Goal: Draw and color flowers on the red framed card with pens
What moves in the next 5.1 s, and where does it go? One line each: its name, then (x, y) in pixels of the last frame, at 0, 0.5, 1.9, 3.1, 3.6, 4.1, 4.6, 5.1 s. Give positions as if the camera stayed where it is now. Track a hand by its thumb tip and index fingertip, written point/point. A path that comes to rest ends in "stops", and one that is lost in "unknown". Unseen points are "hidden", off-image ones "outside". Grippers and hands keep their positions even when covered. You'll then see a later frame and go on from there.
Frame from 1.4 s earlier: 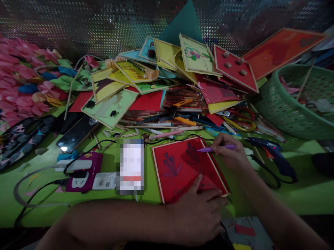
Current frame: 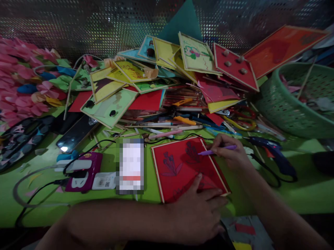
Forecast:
purple pen: (217, 150) (217, 151) (216, 151) (217, 152) (217, 151) (217, 153) (217, 153) (221, 142)
right hand: (209, 147)/(216, 150) (209, 148)/(215, 150) (209, 150)/(215, 151) (209, 149)/(216, 151) (210, 149)/(216, 151) (211, 151)/(216, 153) (210, 151)/(215, 152) (217, 140)/(217, 140)

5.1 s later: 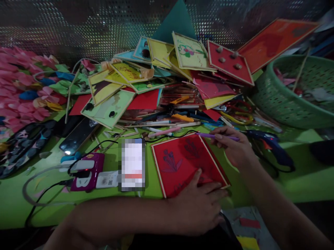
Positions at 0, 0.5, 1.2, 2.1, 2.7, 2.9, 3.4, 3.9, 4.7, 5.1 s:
purple pen: (218, 137) (222, 154) (221, 154) (221, 154) (224, 154) (225, 153) (223, 155) (222, 154) (221, 158) (221, 156)
right hand: (214, 135)/(214, 135) (215, 150)/(221, 153) (213, 152)/(219, 155) (214, 150)/(219, 154) (217, 150)/(223, 154) (218, 149)/(223, 154) (215, 151)/(220, 155) (216, 151)/(221, 155) (212, 154)/(219, 159) (213, 153)/(219, 157)

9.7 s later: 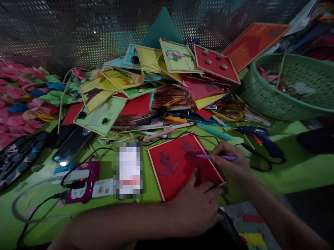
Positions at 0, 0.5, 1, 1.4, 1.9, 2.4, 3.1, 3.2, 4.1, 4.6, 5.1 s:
purple pen: (217, 157) (219, 153) (216, 159) (215, 156) (219, 152) (219, 145) (204, 138) (204, 139) stops
right hand: (209, 154)/(215, 159) (211, 151)/(217, 154) (209, 156)/(215, 160) (208, 153)/(213, 157) (212, 149)/(217, 153) (214, 145)/(215, 141) (195, 138)/(203, 137) (196, 138)/(203, 138) (195, 139)/(202, 140) stops

